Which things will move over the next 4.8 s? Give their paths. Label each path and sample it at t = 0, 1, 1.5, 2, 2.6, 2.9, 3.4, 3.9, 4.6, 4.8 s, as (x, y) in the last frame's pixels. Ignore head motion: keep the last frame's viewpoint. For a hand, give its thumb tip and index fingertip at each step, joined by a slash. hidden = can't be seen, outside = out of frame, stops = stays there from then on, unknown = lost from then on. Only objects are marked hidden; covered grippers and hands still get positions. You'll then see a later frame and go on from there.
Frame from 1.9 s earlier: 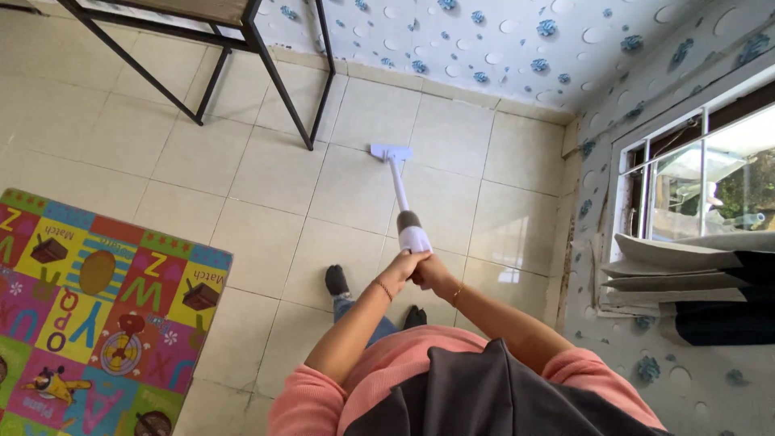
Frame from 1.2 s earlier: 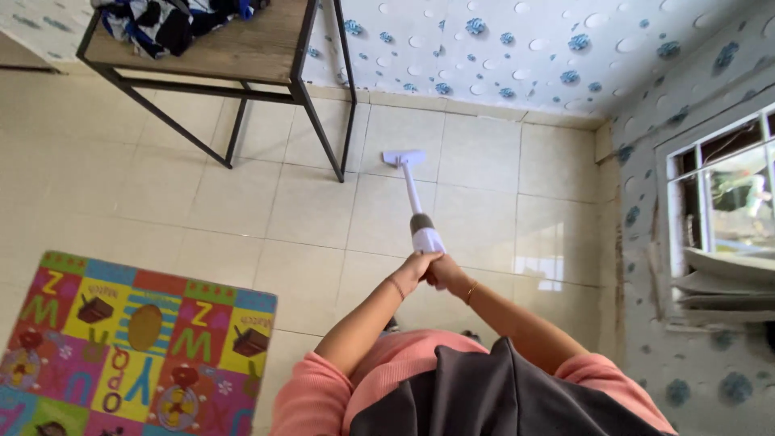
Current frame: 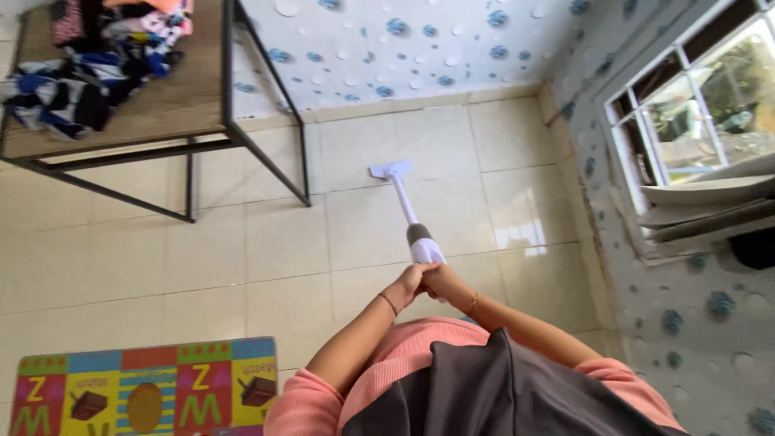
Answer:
white stick vacuum cleaner: (418, 233) (527, 254) (527, 267) (541, 293) (569, 273) (617, 255) (651, 243) (657, 236) (611, 229) (614, 235)
left hand: (438, 264)/(447, 276) (558, 278)/(563, 290) (555, 292)/(560, 305) (569, 320)/(573, 332) (595, 300)/(600, 311) (650, 284)/(656, 297) (686, 270)/(686, 281) (698, 266)/(692, 273) (650, 253)/(641, 259) (652, 258)/(640, 258)
right hand: (420, 277)/(423, 286) (535, 295)/(533, 299) (531, 307)/(532, 314) (550, 337)/(557, 349) (580, 318)/(582, 323) (639, 304)/(640, 309) (667, 286)/(671, 291) (666, 273)/(668, 285) (625, 266)/(631, 274) (641, 276)/(643, 277)

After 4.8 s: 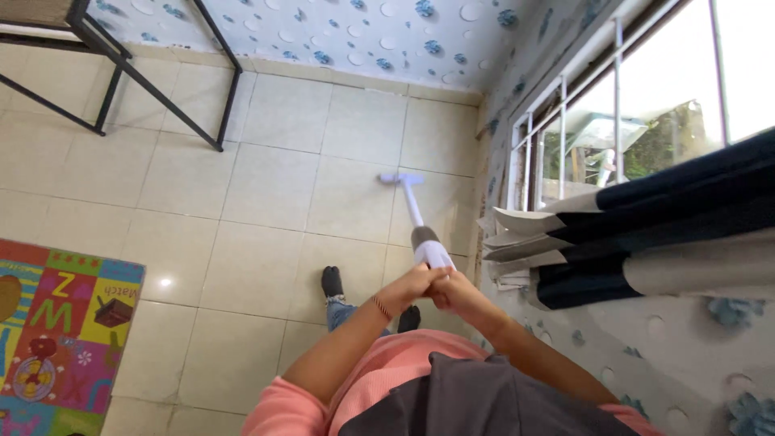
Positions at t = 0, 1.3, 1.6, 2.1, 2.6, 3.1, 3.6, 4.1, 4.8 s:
white stick vacuum cleaner: (424, 236) (318, 182) (318, 173) (296, 170) (237, 128) (195, 119) (196, 125) (236, 135) (306, 147)
left hand: (448, 266)/(448, 267) (335, 202)/(342, 217) (334, 193)/(341, 207) (314, 184)/(324, 197) (245, 142)/(257, 161) (204, 145)/(217, 163) (202, 147)/(216, 160) (233, 156)/(246, 173) (316, 173)/(325, 188)
right hand: (432, 281)/(433, 283) (321, 220)/(322, 227) (317, 207)/(316, 216) (301, 204)/(304, 210) (233, 163)/(237, 171) (179, 153)/(177, 161) (189, 164)/(191, 171) (216, 176)/(220, 183) (299, 193)/(306, 197)

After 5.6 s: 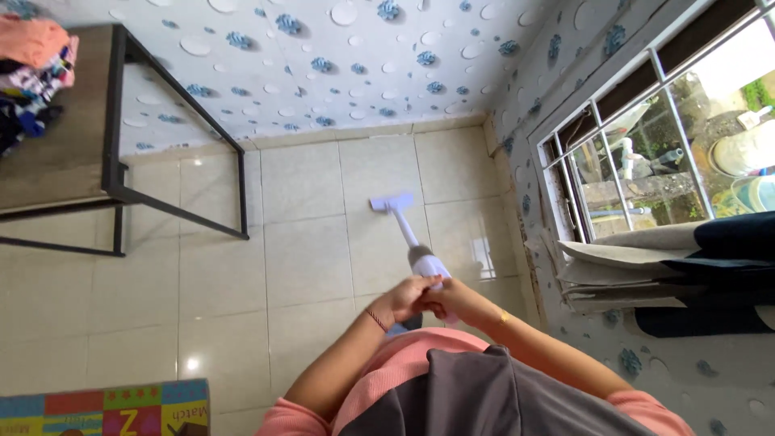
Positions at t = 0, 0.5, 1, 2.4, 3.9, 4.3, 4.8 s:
white stick vacuum cleaner: (419, 254) (421, 243) (448, 231) (556, 223) (430, 236) (408, 245) (394, 232)
left hand: (439, 275)/(450, 290) (437, 267)/(448, 282) (462, 261)/(469, 271) (579, 248)/(587, 259) (451, 248)/(461, 257) (433, 265)/(443, 276) (417, 250)/(428, 262)
right hand: (420, 292)/(423, 297) (421, 286)/(422, 295) (444, 274)/(447, 281) (571, 260)/(575, 268) (438, 269)/(444, 275) (418, 286)/(419, 293) (406, 274)/(413, 279)

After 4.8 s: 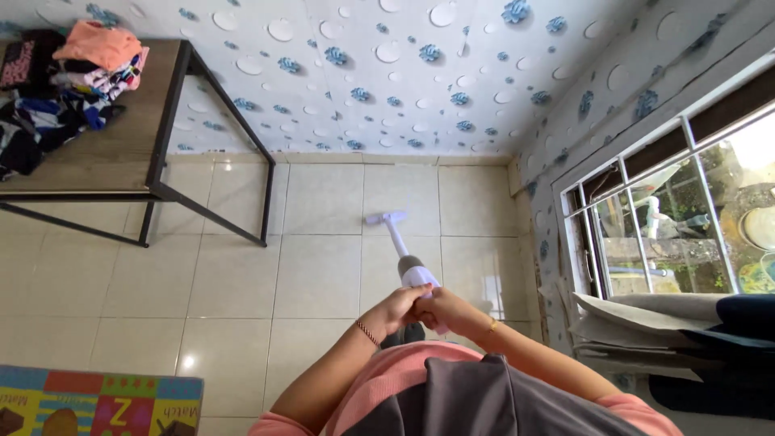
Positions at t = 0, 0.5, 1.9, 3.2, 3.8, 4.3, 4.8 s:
white stick vacuum cleaner: (409, 264) (394, 251) (288, 273) (251, 348) (165, 390) (110, 397) (11, 383)
left hand: (430, 285)/(439, 298) (413, 275)/(423, 286) (306, 288)/(316, 298) (283, 338)/(296, 334) (191, 374)/(219, 362) (137, 388)/(163, 381) (30, 373)/(53, 368)
right hand: (416, 307)/(422, 313) (401, 294)/(405, 301) (294, 310)/(297, 314) (300, 362)/(304, 354) (217, 391)/(218, 389) (155, 409)/(161, 407) (65, 385)/(69, 384)

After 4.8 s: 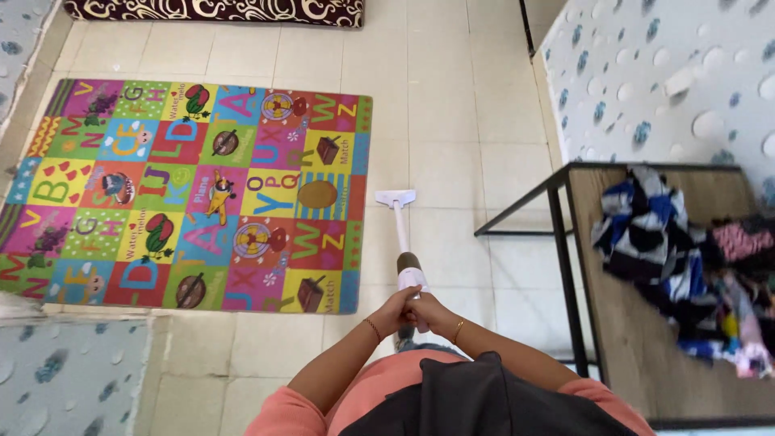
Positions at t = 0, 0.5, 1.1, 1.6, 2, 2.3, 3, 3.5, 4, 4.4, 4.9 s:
white stick vacuum cleaner: (408, 262) (411, 203) (391, 124) (392, 73) (400, 24) outside outside outside outside outside outside
left hand: (419, 283)/(422, 298) (422, 226)/(428, 237) (397, 138)/(400, 151) (399, 88)/(402, 100) (408, 34)/(412, 46) (408, 6)/(412, 18) outside outside outside outside outside
right hand: (404, 304)/(405, 306) (409, 244)/(410, 244) (381, 156)/(382, 160) (386, 104)/(387, 109) (396, 50)/(396, 55) (397, 22)/(398, 25) outside outside outside outside outside

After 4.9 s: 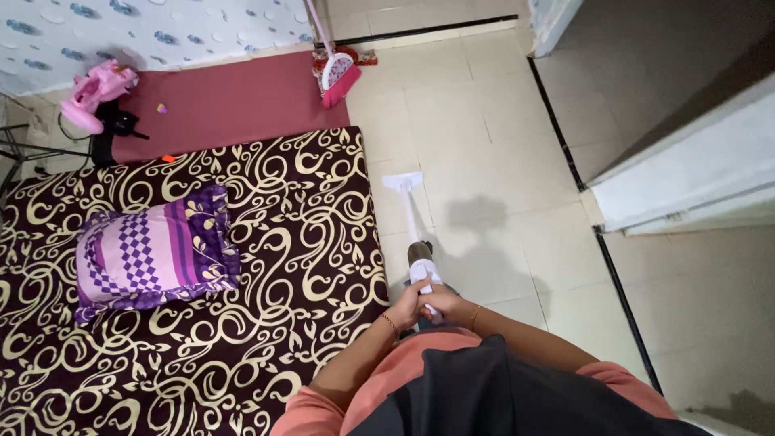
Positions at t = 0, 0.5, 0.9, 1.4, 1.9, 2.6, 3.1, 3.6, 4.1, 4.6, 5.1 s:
white stick vacuum cleaner: (419, 252) (413, 151) (414, 97) (426, 22) (481, 8) outside outside outside (501, 3) (510, 39) (537, 76)
left hand: (429, 275)/(440, 289) (426, 165)/(430, 182) (425, 112)/(432, 126) (430, 37)/(434, 53) (471, 21)/(467, 35) outside outside (481, 1)/(469, 9) (488, 12)/(474, 30) (499, 51)/(482, 65) (523, 84)/(504, 97)
right hand: (414, 301)/(414, 301) (414, 186)/(414, 190) (413, 133)/(414, 135) (415, 46)/(416, 51) (452, 17)/(451, 20) outside outside outside outside (499, 25)/(482, 21) (519, 67)/(499, 66)

